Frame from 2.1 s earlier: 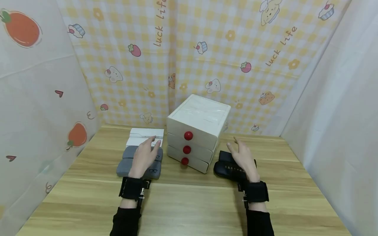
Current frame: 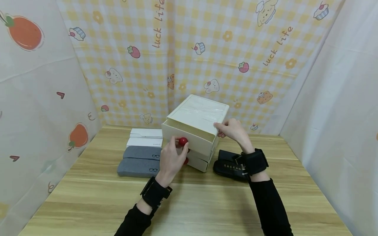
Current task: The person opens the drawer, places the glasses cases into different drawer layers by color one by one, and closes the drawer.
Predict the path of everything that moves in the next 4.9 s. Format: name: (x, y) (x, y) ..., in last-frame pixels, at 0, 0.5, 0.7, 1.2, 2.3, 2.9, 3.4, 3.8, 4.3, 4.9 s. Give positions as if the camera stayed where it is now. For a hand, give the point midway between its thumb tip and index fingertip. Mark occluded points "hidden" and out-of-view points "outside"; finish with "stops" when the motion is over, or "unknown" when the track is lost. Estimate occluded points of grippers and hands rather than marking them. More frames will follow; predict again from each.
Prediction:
cream drawer with red knob: (187, 136) (185, 139) (184, 140) (182, 144) (179, 149) stops
gray glasses case: (139, 168) (139, 168) (139, 168) (139, 168) (139, 168) (139, 168) (139, 168) (142, 168) (141, 165) (132, 134)
left hand: (182, 143) (178, 149) (177, 152) (173, 157) (168, 167) (157, 174) (145, 171) (144, 171) (140, 168) (131, 137)

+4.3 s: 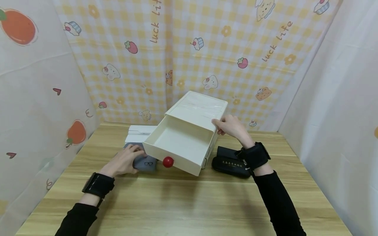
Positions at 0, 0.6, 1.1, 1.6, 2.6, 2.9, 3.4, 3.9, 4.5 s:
gray glasses case: (139, 162) (129, 131) (151, 117) (178, 128) (189, 135) (191, 132) (186, 130) stops
left hand: (138, 165) (129, 134) (151, 120) (179, 133) (188, 133) (187, 130) (179, 131) (155, 122) (143, 149)

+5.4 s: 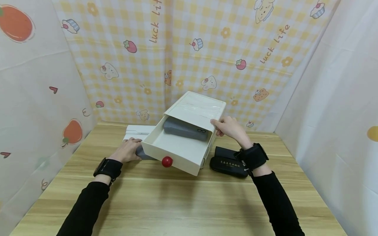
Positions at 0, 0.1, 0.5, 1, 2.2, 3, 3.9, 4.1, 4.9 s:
gray glasses case: (141, 152) (140, 152) (137, 148) (135, 138) (144, 119) (174, 128) (187, 140) (186, 141) (183, 144)
left hand: (140, 153) (140, 154) (138, 149) (134, 140) (143, 121) (172, 131) (185, 143) (183, 144) (182, 145)

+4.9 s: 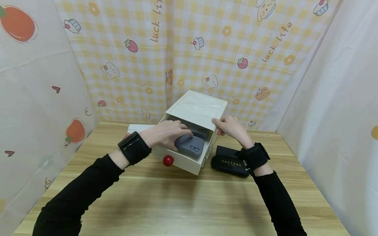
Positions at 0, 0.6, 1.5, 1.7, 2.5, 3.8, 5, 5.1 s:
cream drawer with red knob: (178, 155) (178, 155) (178, 155) (177, 153) (178, 150) (190, 129) stops
left hand: (183, 145) (180, 141) (171, 160) (171, 164) (171, 154) (188, 132) (183, 145) (183, 145)

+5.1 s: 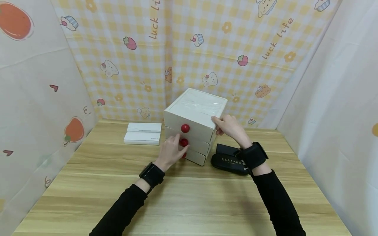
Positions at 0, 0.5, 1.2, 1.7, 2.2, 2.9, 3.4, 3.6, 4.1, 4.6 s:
cream drawer with red knob: (188, 143) (189, 143) (188, 143) (188, 145) (183, 148) (180, 154) (181, 155) stops
left hand: (183, 144) (183, 144) (182, 145) (181, 147) (176, 155) (170, 167) (169, 169) (164, 166) (139, 136) (147, 138)

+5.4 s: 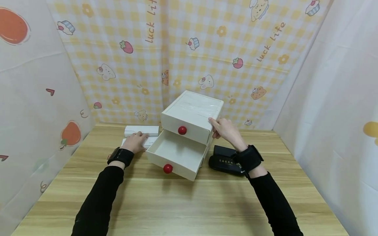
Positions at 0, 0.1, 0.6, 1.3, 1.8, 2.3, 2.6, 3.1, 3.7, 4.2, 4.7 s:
white glasses case: (142, 143) (142, 143) (144, 143) (137, 136) (148, 138) (173, 149) (180, 152) (183, 154) (186, 149) (188, 146) (186, 146)
left hand: (145, 143) (144, 143) (142, 144) (132, 139) (143, 141) (168, 151) (176, 152) (179, 154) (180, 147) (173, 147) (175, 148)

